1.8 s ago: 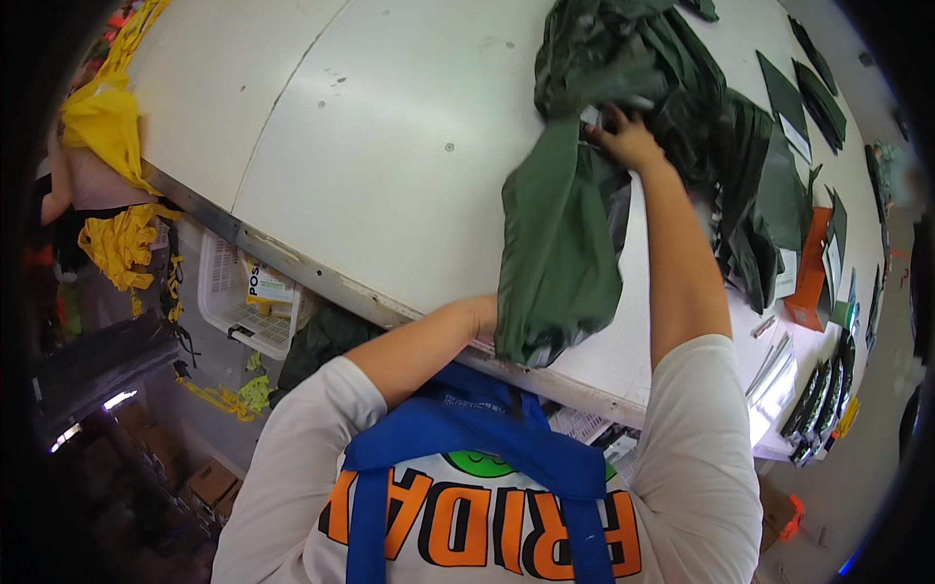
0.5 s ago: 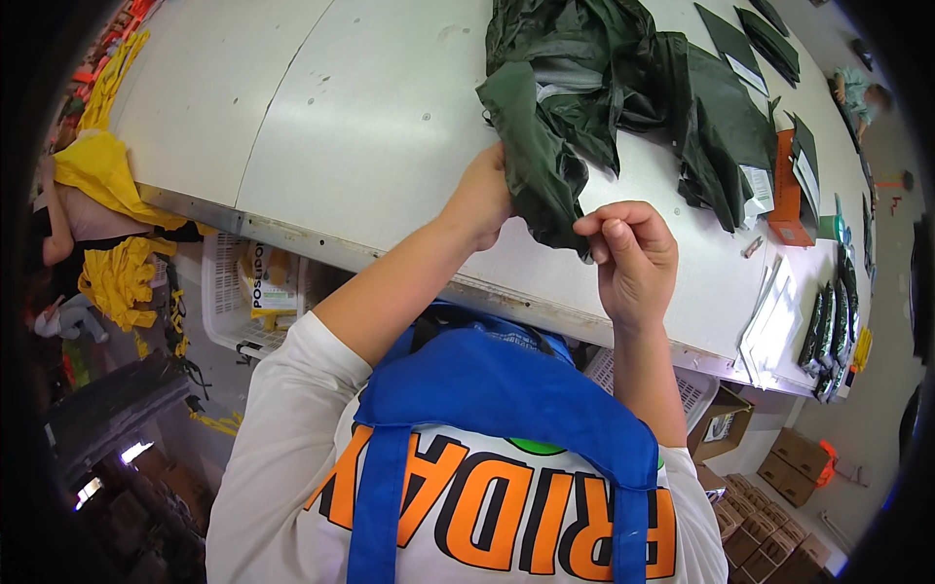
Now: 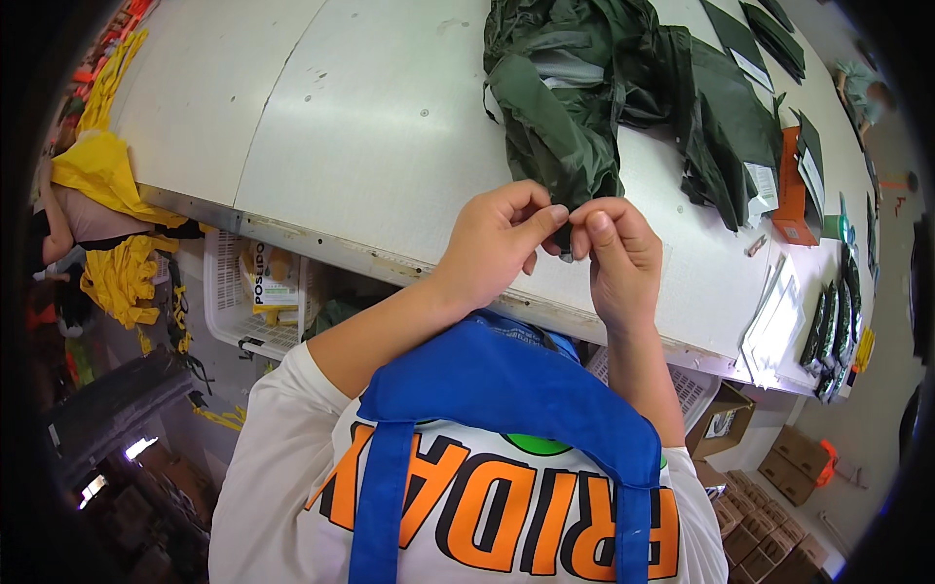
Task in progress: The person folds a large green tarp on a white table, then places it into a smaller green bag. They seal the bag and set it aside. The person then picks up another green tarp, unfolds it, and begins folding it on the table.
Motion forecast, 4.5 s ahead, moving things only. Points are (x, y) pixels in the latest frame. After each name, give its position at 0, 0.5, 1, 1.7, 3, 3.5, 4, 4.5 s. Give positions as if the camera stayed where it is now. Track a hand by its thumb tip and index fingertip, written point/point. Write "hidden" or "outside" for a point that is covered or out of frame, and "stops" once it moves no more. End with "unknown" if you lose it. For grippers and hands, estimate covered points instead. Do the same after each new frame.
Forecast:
dark green rain jacket: (587, 102) (589, 98) (548, 122) (553, 143) (565, 151) (570, 157) (566, 159) (555, 161)
left hand: (560, 211)/(557, 226) (521, 314)/(538, 300) (403, 141)/(406, 138) (437, 224)/(414, 161) (469, 204)/(491, 193) (426, 165)/(426, 165) (439, 189)/(461, 171) (407, 145)/(418, 136)
right hand: (593, 217)/(574, 223) (579, 177)/(566, 164) (545, 226)/(554, 183) (572, 286)/(570, 279) (611, 306)/(598, 290) (669, 244)/(687, 235) (530, 299)/(539, 278) (537, 293)/(541, 287)

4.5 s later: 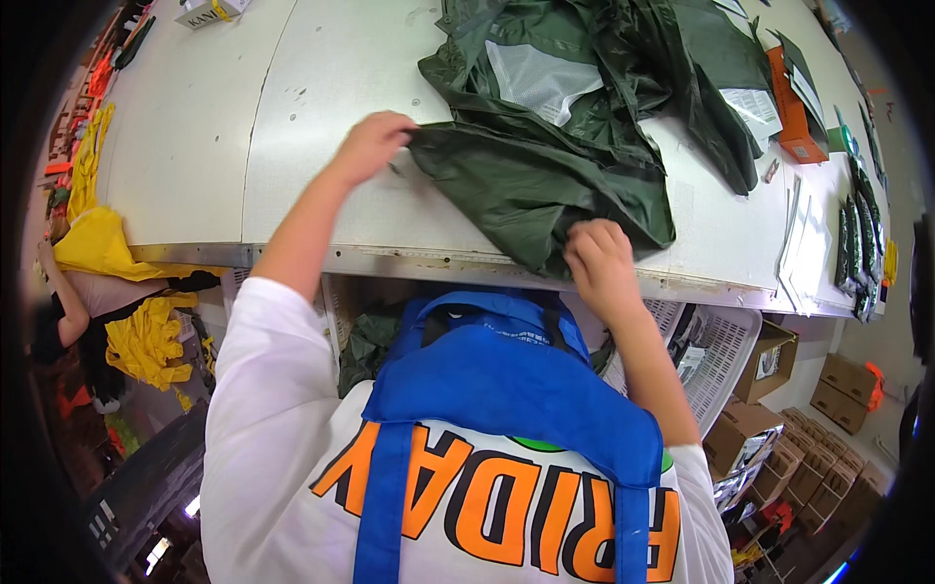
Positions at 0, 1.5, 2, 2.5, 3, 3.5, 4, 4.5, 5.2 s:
dark green rain jacket: (560, 120) (535, 134) (541, 129) (540, 119) (545, 116) (541, 118) (545, 107) (541, 103) (545, 96)
left hand: (404, 138)/(413, 126) (415, 195)/(403, 163) (497, 243)/(496, 203) (501, 238)/(526, 219) (502, 247)/(517, 213) (500, 245)/(516, 212) (500, 262)/(498, 225) (488, 256)/(500, 239) (502, 235)/(506, 218)
right hand: (572, 258)/(575, 251) (484, 291)/(481, 248) (628, 257)/(638, 238) (505, 285)/(492, 266) (610, 171)/(622, 159) (541, 289)/(522, 260) (548, 230)/(565, 203) (530, 250)/(536, 211) (534, 219)/(538, 205)

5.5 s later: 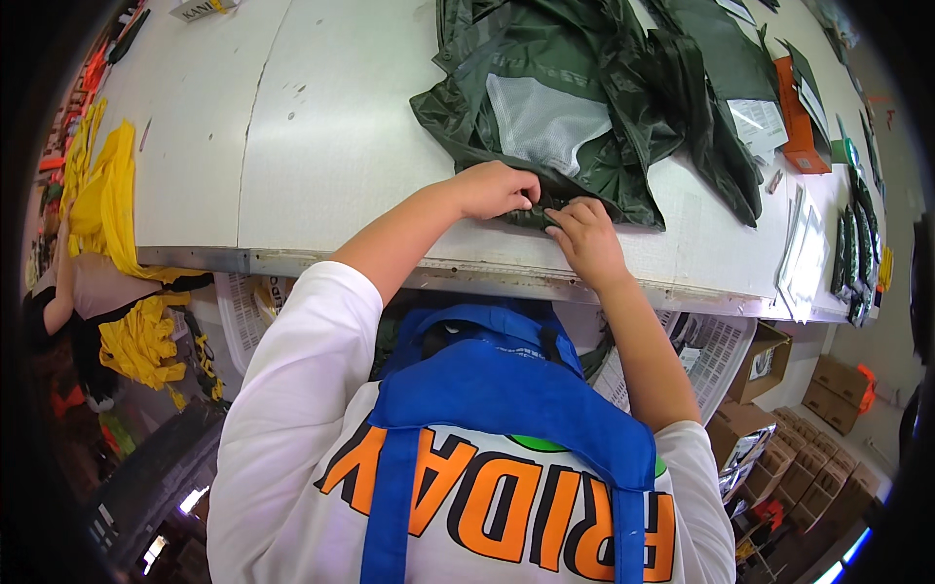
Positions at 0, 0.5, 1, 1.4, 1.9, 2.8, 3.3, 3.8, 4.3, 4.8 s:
dark green rain jacket: (558, 102) (561, 97) (564, 90) (568, 88) (566, 101) (568, 111) (573, 105) (566, 112) (575, 122) (615, 119)
small thread snips: (774, 180) (774, 180) (774, 180) (774, 180) (774, 180) (774, 180) (774, 180) (774, 180) (763, 176) (727, 218)
left hand: (529, 210)/(528, 202) (521, 193)/(517, 193) (514, 181)/(521, 176) (517, 186)/(523, 168) (517, 198)/(505, 194) (600, 240)/(599, 230) (601, 241)/(597, 239) (441, 187)/(432, 184) (636, 244)/(647, 221) (648, 234)/(642, 168)
right hand: (549, 234)/(552, 212) (566, 205)/(572, 189) (568, 215)/(577, 200) (584, 210)/(592, 201) (593, 236)/(600, 224) (619, 252)/(622, 230) (614, 251)/(622, 243) (648, 263)/(652, 254) (761, 181)/(767, 178) (730, 227)/(702, 210)

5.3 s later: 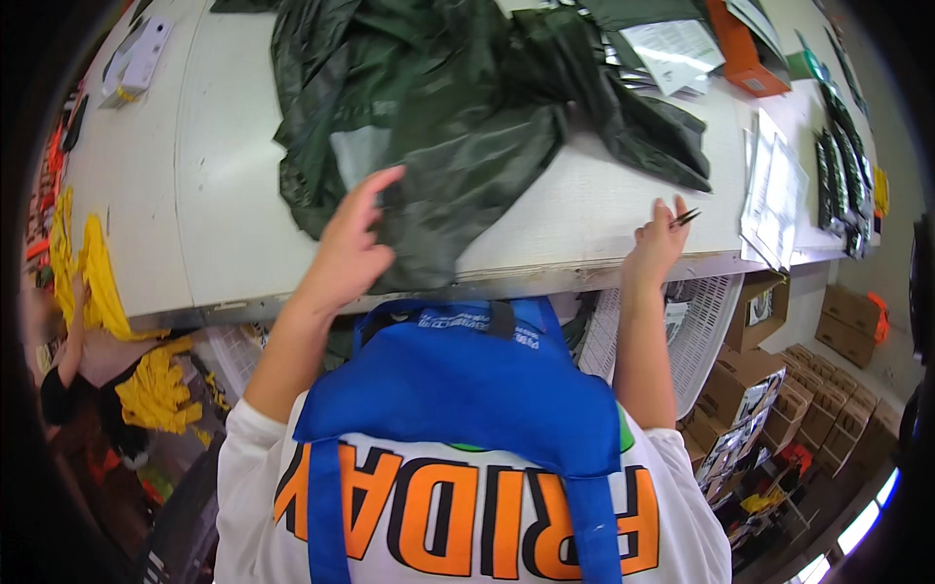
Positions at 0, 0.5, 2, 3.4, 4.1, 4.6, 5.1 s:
dark green rain jacket: (424, 124) (380, 98) (393, 101) (284, 166) (289, 165) (320, 161) (296, 173)
small thread snips: (682, 219) (701, 172) (453, 281) (357, 193) (348, 162) (493, 154) (410, 114)
left hand: (374, 254)/(396, 176) (397, 202)/(406, 145) (385, 103)/(341, 62) (286, 131)/(304, 127) (281, 129)/(307, 141) (242, 143)/(296, 113) (368, 308)/(374, 290)
right hand: (661, 201)/(668, 197) (664, 159)/(675, 156) (476, 275)/(461, 263) (342, 168)/(323, 141) (370, 171)/(379, 131) (520, 63)/(478, 69) (376, 133)/(402, 134)

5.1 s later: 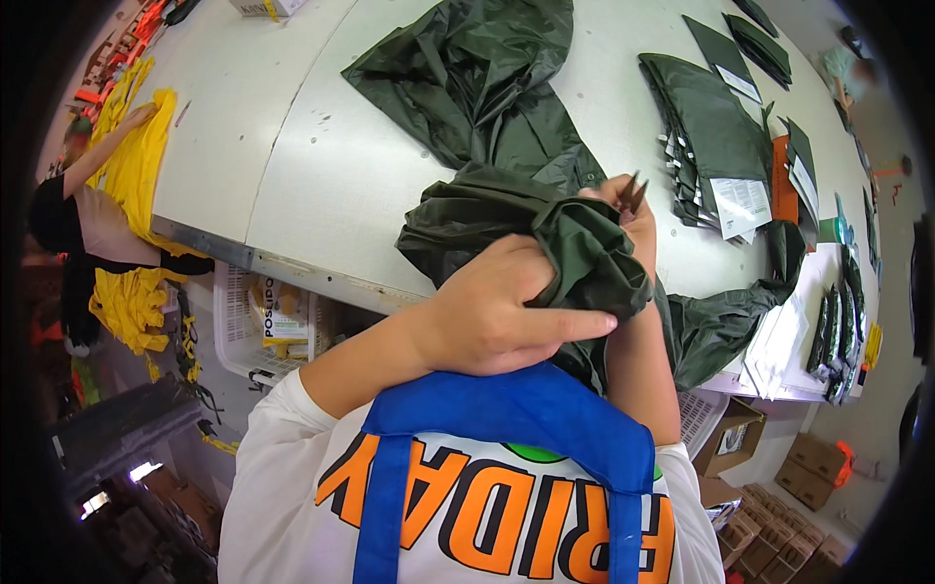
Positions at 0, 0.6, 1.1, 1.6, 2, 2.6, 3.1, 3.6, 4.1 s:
dark green rain jacket: (526, 190) (514, 199) (511, 211) (503, 233) (500, 229) (538, 232) (527, 205) (515, 183) (468, 221)
small thread snips: (630, 200) (563, 225) (610, 218) (610, 226) (632, 209) (616, 267) (606, 237) (589, 194) (542, 150)
left hand: (553, 313)/(595, 299) (504, 318)/(517, 293) (463, 269)/(481, 253) (461, 291)/(483, 262) (496, 339)/(513, 303) (381, 190)/(366, 156) (517, 304)/(531, 281) (557, 269)/(528, 187) (403, 212)/(440, 206)
right hand: (583, 195)/(596, 204) (550, 255)/(526, 230) (554, 232)/(569, 230) (571, 223)/(552, 218) (563, 199)/(594, 217) (600, 276)/(618, 256) (596, 195)/(574, 207) (559, 190)/(557, 177) (521, 147)/(528, 158)

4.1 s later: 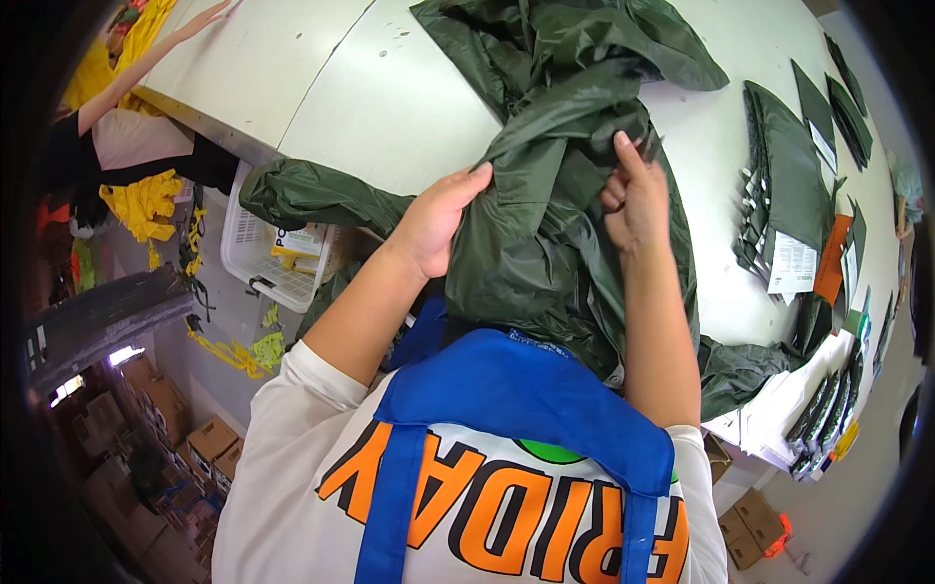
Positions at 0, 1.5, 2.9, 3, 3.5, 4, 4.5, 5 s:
dark green rain jacket: (548, 197) (523, 189) (539, 192) (542, 196) (544, 187) (545, 186) (545, 177) (546, 184)
small thread snips: (647, 149) (608, 296) (566, 270) (558, 277) (548, 254) (626, 249) (615, 241) (569, 267)
left hand: (480, 166)/(522, 171) (458, 256)/(468, 158) (480, 281)/(519, 196) (480, 282)/(521, 200) (481, 287)/(529, 203) (484, 278)/(531, 207) (510, 291)/(538, 249) (506, 297)/(547, 251)
right hand: (627, 138)/(628, 150) (589, 315)/(600, 252) (561, 299)/(575, 250) (559, 300)/(575, 256) (555, 275)/(563, 245) (593, 254)/(596, 233) (585, 244)/(588, 230) (576, 292)/(582, 252)

